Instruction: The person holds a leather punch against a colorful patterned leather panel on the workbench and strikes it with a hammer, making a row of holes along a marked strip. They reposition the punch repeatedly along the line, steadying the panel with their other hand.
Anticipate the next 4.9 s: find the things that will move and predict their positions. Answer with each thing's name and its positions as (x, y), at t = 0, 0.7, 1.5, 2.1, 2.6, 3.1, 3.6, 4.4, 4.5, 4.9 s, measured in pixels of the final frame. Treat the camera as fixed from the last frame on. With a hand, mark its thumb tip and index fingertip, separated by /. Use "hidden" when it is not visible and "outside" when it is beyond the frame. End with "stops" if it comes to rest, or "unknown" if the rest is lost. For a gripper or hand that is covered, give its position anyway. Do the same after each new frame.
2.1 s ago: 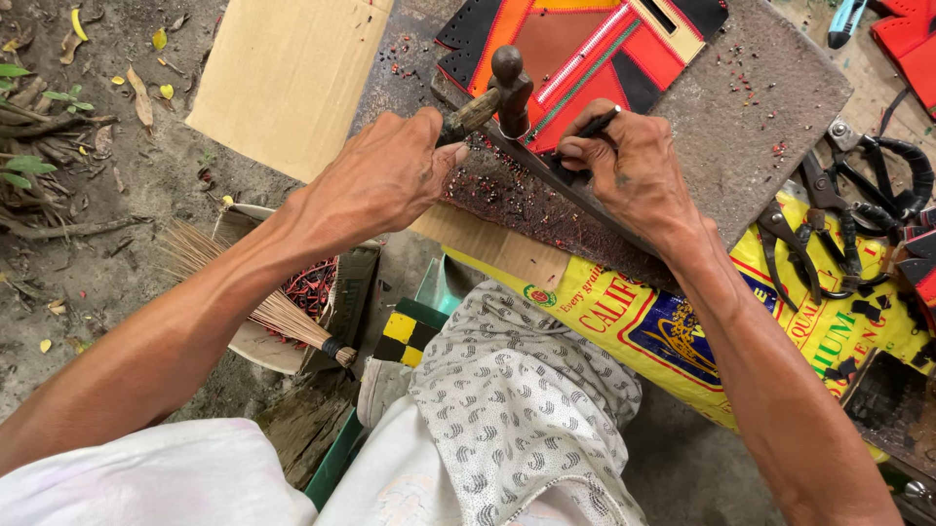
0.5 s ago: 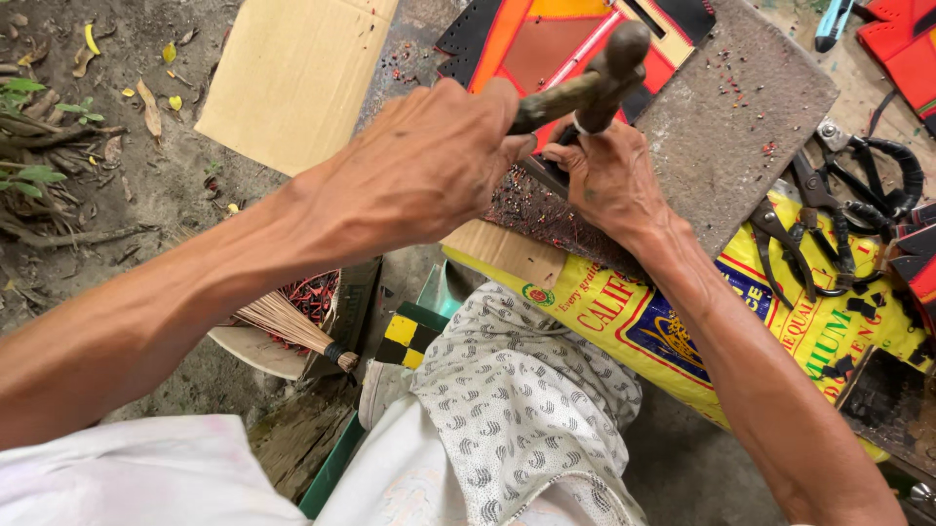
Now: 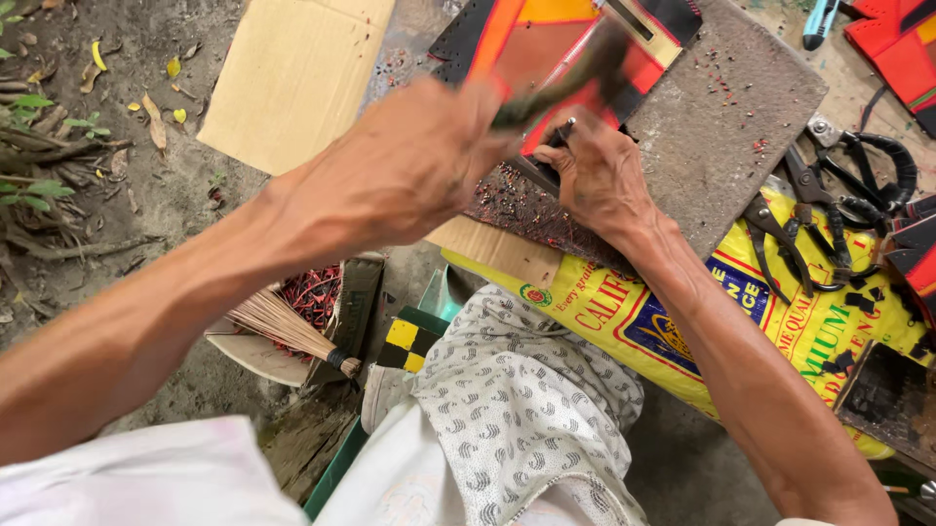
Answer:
ball-peen hammer with wooden handle: (544, 96) (459, 118) (454, 35) outside outside outside outside outside outside outside
black metal leather punch: (560, 133) (484, 364) (746, 162) (683, 219) (680, 220) (674, 213) (613, 105) (506, 50) (505, 47) (498, 48)
multicolored patchwork leather panel with zippers: (553, 51) (553, 51) (592, 62) (584, 73) (583, 76) (585, 61) (575, 48) (573, 37) (575, 38) (585, 46)
left hand: (523, 99)/(487, 95) (449, 154)/(414, 163) (481, 50)/(481, 43) (486, 18)/(475, 12) (494, 45)/(475, 27) (494, 32)/(466, 3) (491, 29)/outside (486, 23)/outside (480, 14)/outside outside/(339, 15)
right hand: (540, 149)/(554, 140) (499, 337)/(493, 323) (735, 146)/(708, 160) (683, 205)/(664, 212) (682, 207)/(668, 216) (675, 200)/(660, 207) (601, 104)/(601, 102) (490, 43)/(497, 53) (486, 42)/(494, 52) (477, 42)/(489, 54)

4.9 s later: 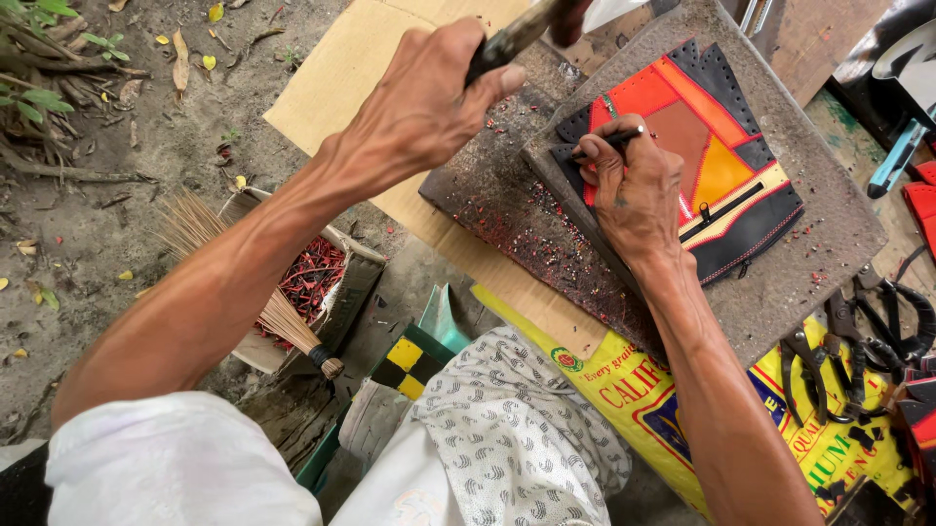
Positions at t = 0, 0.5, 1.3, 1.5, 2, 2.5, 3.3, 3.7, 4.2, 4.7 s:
ball-peen hammer with wooden handle: (515, 38) (502, 89) (626, 70) (625, 68) (599, 50) (541, 115) (528, 136) (621, 101) (643, 104) (592, 145)
black metal leather punch: (607, 142) (601, 144) (592, 142) (588, 143) (587, 143) (606, 137) (604, 147) (606, 146) (601, 158) (592, 155)
left hand: (517, 70)/(471, 75) (509, 126)/(458, 123) (587, 138)/(550, 106) (581, 126)/(556, 91) (644, 83)/(643, 58) (534, 153)/(486, 151) (518, 164)/(476, 160) (594, 157)/(537, 129) (599, 167)/(544, 136) (590, 162)/(541, 138)
right hand: (590, 131)/(593, 143) (585, 138)/(589, 146) (564, 140)/(582, 141) (561, 141)/(583, 143) (559, 139)/(581, 140) (583, 136)/(596, 147) (588, 147)/(595, 156) (584, 146)/(594, 155) (577, 154)/(590, 157) (570, 152)/(590, 155)

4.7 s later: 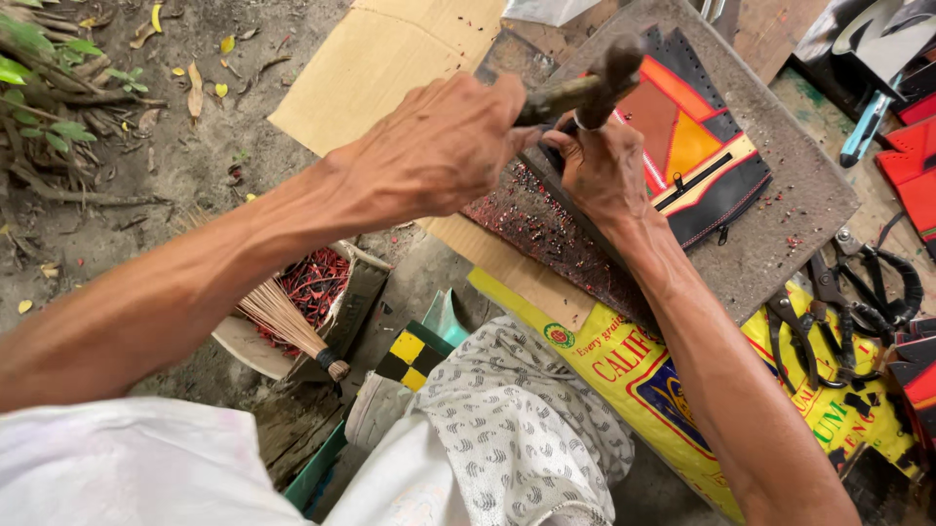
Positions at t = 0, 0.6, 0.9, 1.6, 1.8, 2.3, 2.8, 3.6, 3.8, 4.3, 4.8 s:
ball-peen hammer with wooden handle: (553, 99) (525, 81) (507, 118) (505, 116) (505, 115) (504, 116) (504, 116) (503, 115) (524, 95) (567, 61) (546, 118)
black metal leather punch: (566, 129) (567, 126) (583, 118) (597, 132) (596, 134) (595, 136) (586, 143) (588, 142) (585, 140) (580, 144) (577, 144)
left hand: (552, 114)/(508, 98) (511, 123)/(471, 126) (497, 145)/(459, 144) (490, 148)/(454, 144) (490, 148)/(454, 143) (488, 149)/(455, 146) (487, 151)/(455, 142) (489, 147)/(455, 140) (506, 132)/(475, 128) (559, 114)/(531, 92) (533, 146)/(499, 134)
right hand: (545, 127)/(565, 129) (548, 133)/(563, 129) (560, 123)/(576, 133) (582, 130)/(583, 141) (584, 131)/(583, 143) (582, 133)/(580, 145) (570, 141)/(577, 148) (569, 144)/(578, 148) (566, 148)/(576, 145) stops

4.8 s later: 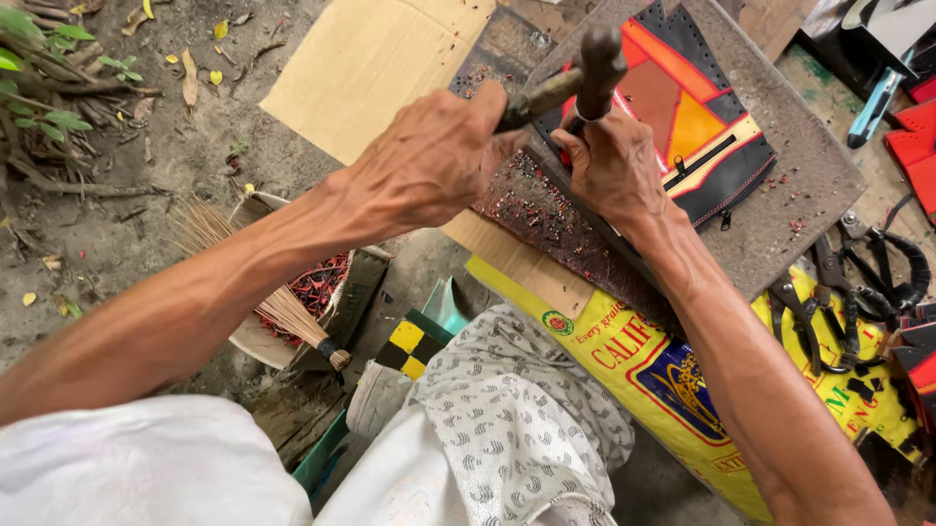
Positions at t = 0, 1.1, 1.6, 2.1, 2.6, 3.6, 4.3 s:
ball-peen hammer with wooden handle: (541, 98) (506, 100) (505, 100) (555, 78) (562, 74) (513, 112) (507, 115)
black metal leather punch: (575, 126) (593, 111) (583, 115) (575, 114) (572, 116) (623, 130) (616, 139)
left hand: (527, 127)/(492, 115) (491, 132)/(452, 135) (491, 133)/(454, 131) (541, 100)/(498, 86) (547, 92)/(512, 84) (494, 140)/(463, 134) (486, 146)/(455, 136)
right hand: (557, 132)/(574, 129) (578, 110)/(578, 119) (565, 114)/(572, 123) (553, 118)/(567, 123) (551, 115)/(569, 116) (623, 111)/(621, 128) (606, 131)/(601, 142)

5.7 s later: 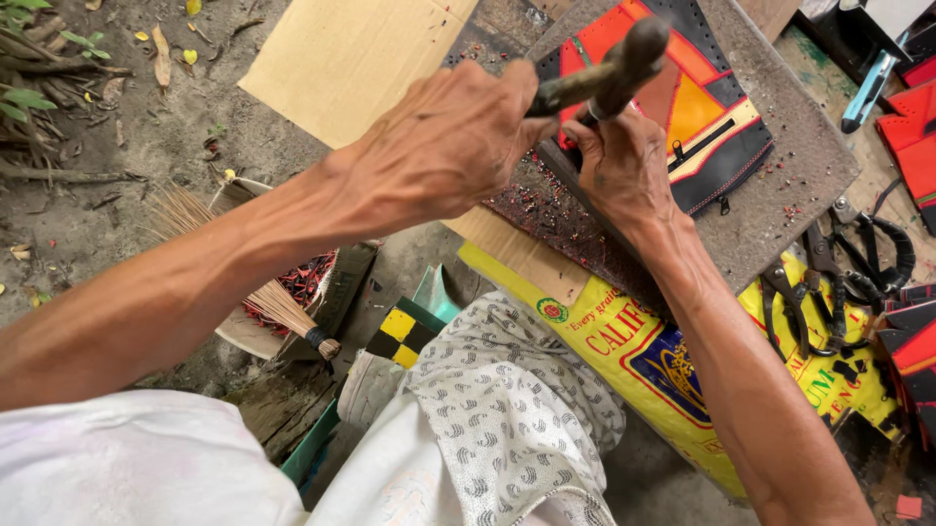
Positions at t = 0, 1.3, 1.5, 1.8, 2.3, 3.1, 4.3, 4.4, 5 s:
ball-peen hammer with wooden handle: (570, 89) (523, 106) (524, 108) (522, 108) (521, 106) (608, 60) (555, 89) (549, 87) (577, 81)
black metal leather punch: (584, 121) (623, 105) (684, 136) (622, 134) (616, 133) (600, 132) (620, 125) (619, 131) (614, 136)
left hand: (563, 110)/(514, 95) (509, 138)/(469, 134) (507, 136)/(469, 133) (505, 139)/(467, 135) (502, 138)/(466, 134) (573, 114)/(527, 99) (541, 124)/(500, 116) (539, 124)/(498, 116) (562, 114)/(520, 104)
right hand: (569, 122)/(583, 119) (606, 100)/(613, 122) (679, 115)/(668, 127) (615, 122)/(610, 134) (601, 125)/(602, 136) (581, 129)/(594, 132) (601, 123)/(607, 135) (605, 126)/(610, 139) (590, 135)/(599, 143)

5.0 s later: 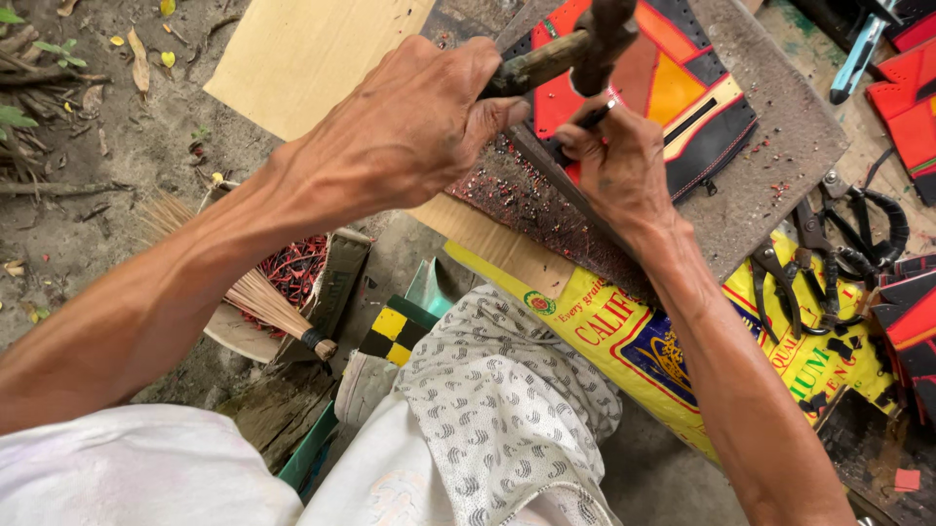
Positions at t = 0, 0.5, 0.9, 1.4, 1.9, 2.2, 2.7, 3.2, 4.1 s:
ball-peen hammer with wooden handle: (538, 66) (607, 17) (571, 48) (538, 77) (531, 83) (536, 86) (541, 93) (553, 75) (629, 42)
left hand: (524, 102)/(482, 94) (588, 74)/(556, 43) unknown
right hand: (564, 120)/(575, 128) (557, 123)/(573, 128) (555, 126)/(574, 132) (569, 123)/(583, 127) (584, 123)/(592, 135) (581, 126)/(587, 134) (582, 137)/(583, 139) (574, 136)/(584, 137) (565, 139)/(579, 139)

